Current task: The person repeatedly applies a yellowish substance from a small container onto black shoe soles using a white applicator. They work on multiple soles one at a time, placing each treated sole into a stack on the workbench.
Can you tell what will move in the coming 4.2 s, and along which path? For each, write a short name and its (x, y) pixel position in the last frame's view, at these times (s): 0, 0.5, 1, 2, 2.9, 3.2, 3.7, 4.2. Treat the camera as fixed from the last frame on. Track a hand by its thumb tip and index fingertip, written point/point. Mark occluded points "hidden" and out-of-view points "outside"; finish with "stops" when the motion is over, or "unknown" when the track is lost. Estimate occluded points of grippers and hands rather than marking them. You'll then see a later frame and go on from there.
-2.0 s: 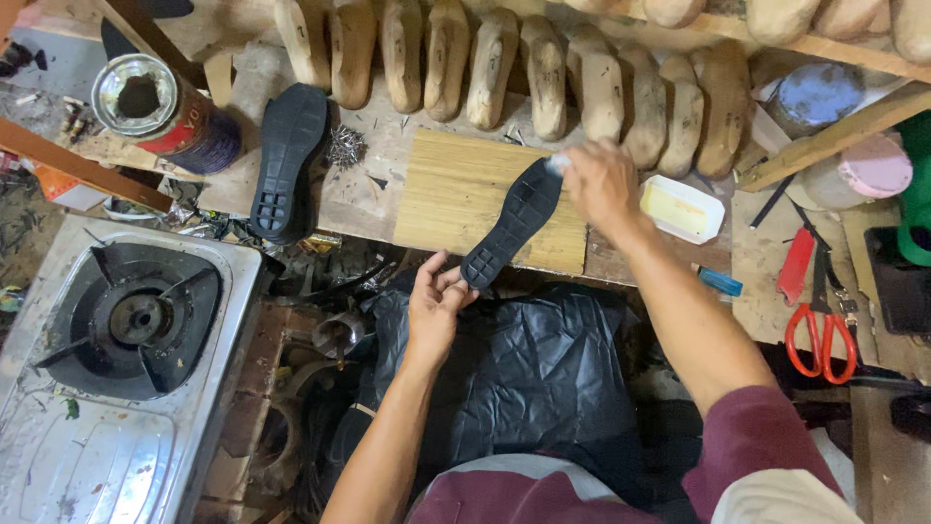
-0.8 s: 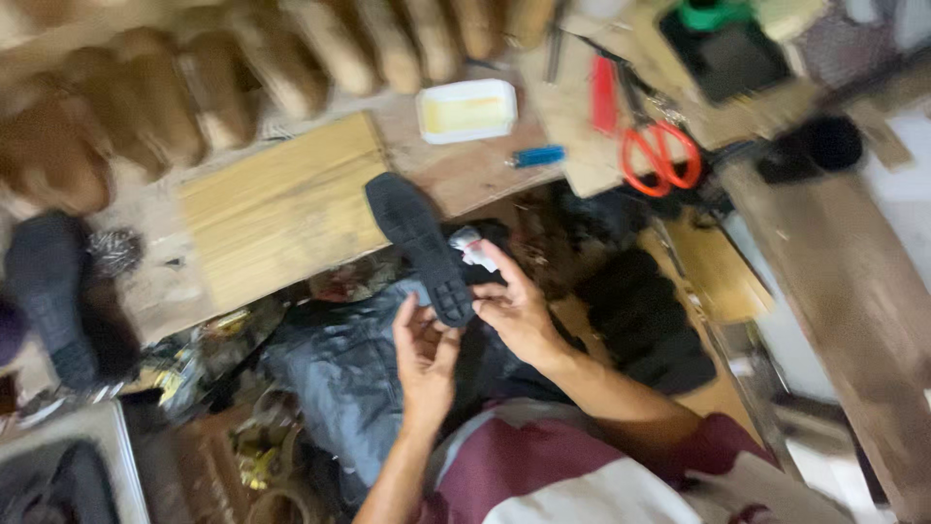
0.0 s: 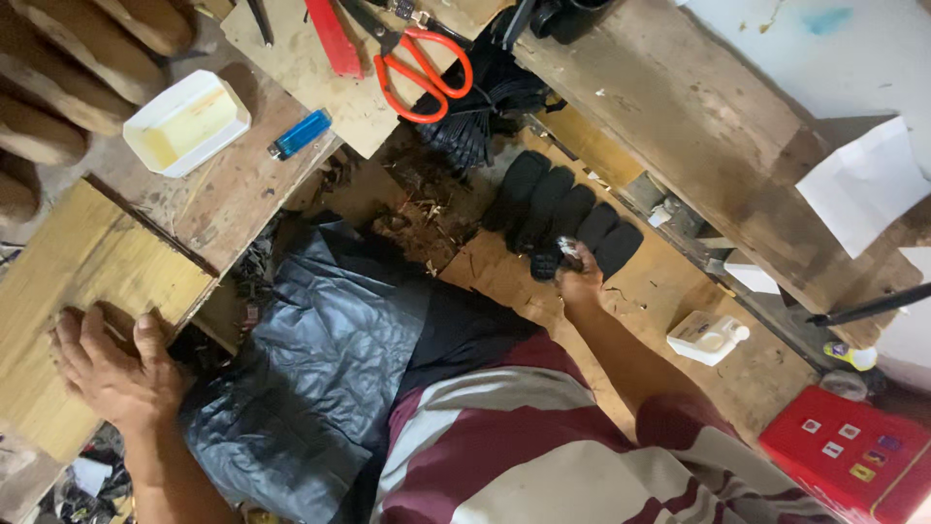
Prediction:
black shoe sole: (557, 240) (590, 251) stops
black shoe sole: hidden hidden hidden outside (45, 344) (99, 313) stops
small white applicator: (569, 249) (643, 258) (630, 275) (523, 181) (362, 173) (242, 76) (256, 70) (253, 67)
left hand: (151, 326)/(99, 318) (134, 330)/(87, 325) (116, 353)/(73, 340) (20, 508)/outside (152, 356)/(100, 358) (191, 355)/(149, 350) (191, 364)/(147, 353) (191, 364)/(137, 354)
right hand: (555, 257)/(569, 218) (632, 246)/(658, 220) (620, 261)/(628, 242) (510, 182)/(516, 166) (367, 182)/(360, 157) (246, 82)/(235, 50) (264, 75)/(250, 59) (257, 72)/(242, 48)

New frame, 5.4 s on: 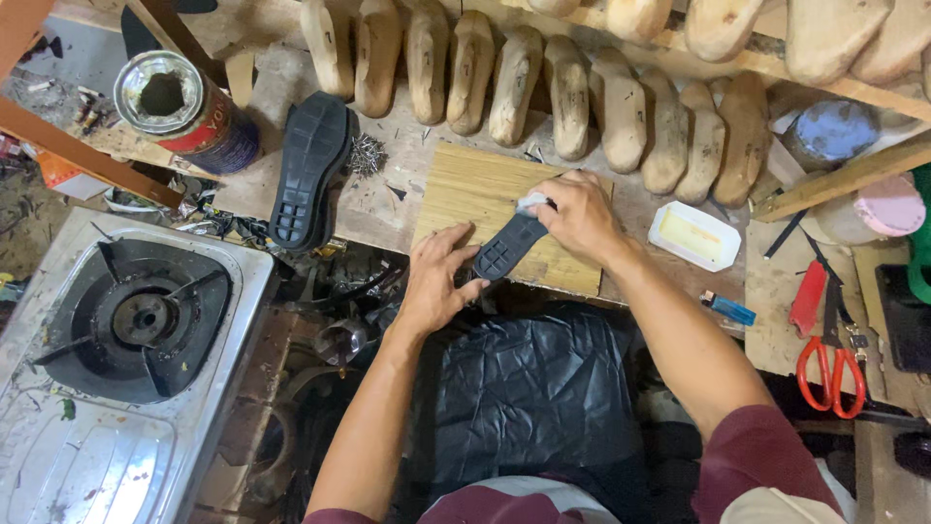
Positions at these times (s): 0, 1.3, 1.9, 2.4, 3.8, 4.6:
black shoe sole: (521, 233) (537, 221) (546, 215) (546, 214) (523, 243) (522, 241)
small white applicator: (532, 204) (541, 199) (499, 251) (520, 266) (558, 191) (567, 182)
left hand: (482, 289)/(476, 248) (482, 271)/(473, 222) (475, 267)/(471, 218) (472, 266)/(470, 218) (470, 305)/(463, 280) (475, 307)/(468, 283)
right hand: (531, 203)/(531, 198) (547, 203)/(550, 201) (510, 255)/(502, 247) (541, 267)/(520, 263) (562, 193)/(555, 183) (567, 188)/(555, 183)

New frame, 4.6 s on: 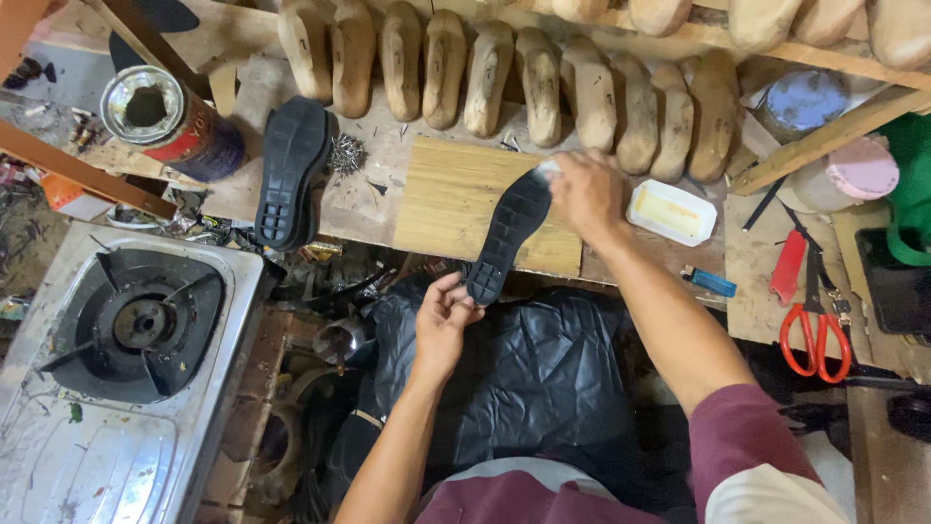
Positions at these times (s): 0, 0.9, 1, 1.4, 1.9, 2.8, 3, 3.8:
black shoe sole: (509, 233) (535, 286) (541, 295) (597, 410) (653, 453) (653, 447) hidden hidden
small white applicator: (547, 170) (574, 305) (579, 314) (651, 426) (680, 468) (615, 452) (626, 449) (713, 276)
left hand: (467, 300)/(460, 277) (515, 366)/(501, 332) (518, 375)/(505, 339) (529, 407)/(537, 366) (512, 402)/(520, 374) (496, 372)/(500, 357) (398, 274)/(394, 249) (273, 224)/(259, 203)
right hand: (548, 176)/(536, 172) (546, 355)/(586, 310) (550, 366)/(593, 320) (612, 481)/(667, 443) (663, 468)/(702, 464) (613, 442)/(618, 442) (627, 439)/(633, 441) (713, 283)/(722, 272)

